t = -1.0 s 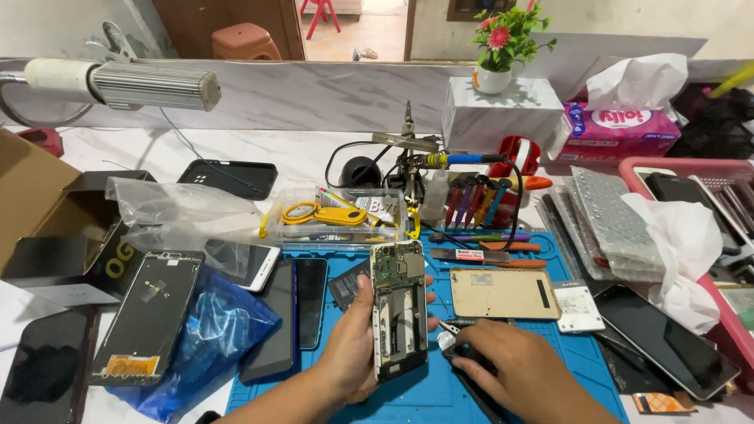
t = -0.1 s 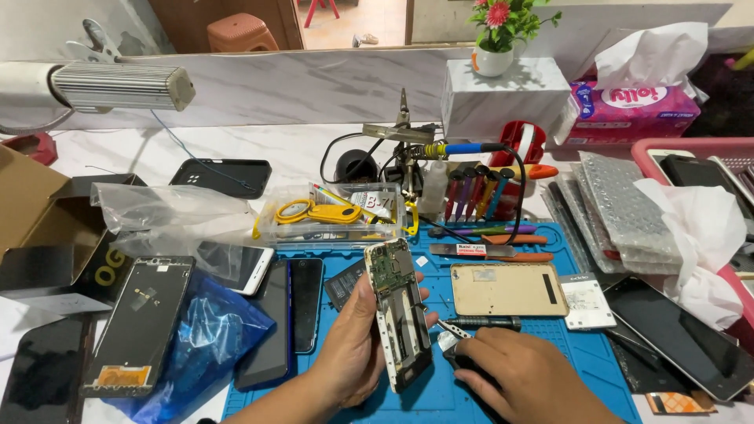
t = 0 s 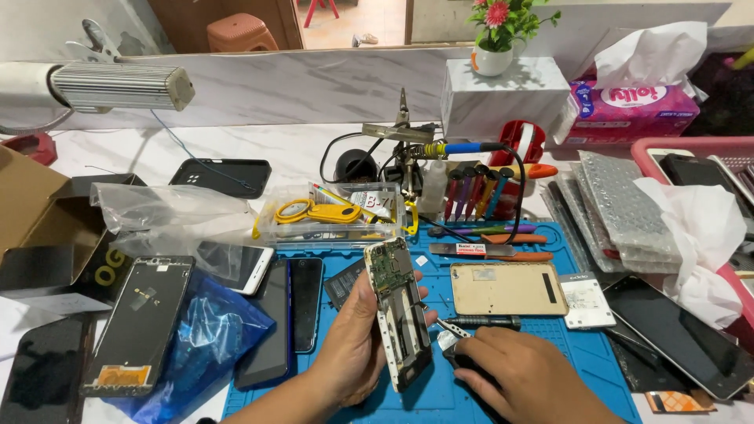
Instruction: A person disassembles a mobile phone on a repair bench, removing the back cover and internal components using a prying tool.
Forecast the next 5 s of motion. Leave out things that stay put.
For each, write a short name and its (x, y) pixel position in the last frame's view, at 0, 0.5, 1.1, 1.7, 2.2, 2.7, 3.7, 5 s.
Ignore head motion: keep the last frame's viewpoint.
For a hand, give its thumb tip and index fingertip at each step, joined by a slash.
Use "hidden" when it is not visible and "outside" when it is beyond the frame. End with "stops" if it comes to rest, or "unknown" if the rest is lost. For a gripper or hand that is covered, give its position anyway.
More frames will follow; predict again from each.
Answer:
opened phone chassis with green circuit board: (398, 313) (399, 315) (390, 309) (392, 315) (374, 308) (375, 309) (404, 320) (405, 324)
black and silver precision screwdriver: (481, 320) (481, 320) (481, 320) (472, 328) (456, 352) (446, 360) (453, 368) (465, 367)
left hand: (366, 284)/(401, 265) (372, 289)/(399, 263) (353, 276)/(410, 274) (350, 274)/(419, 282) (334, 272)/(402, 270) (337, 280)/(404, 273) (392, 335)/(408, 283) (390, 328)/(415, 286)
right hand: (456, 375)/(456, 354) (456, 375)/(460, 356) (486, 347)/(485, 336) (491, 326)/(486, 327) (478, 367)/(464, 343) (459, 378)/(446, 352) (449, 383)/(448, 367) (457, 373)/(453, 345)

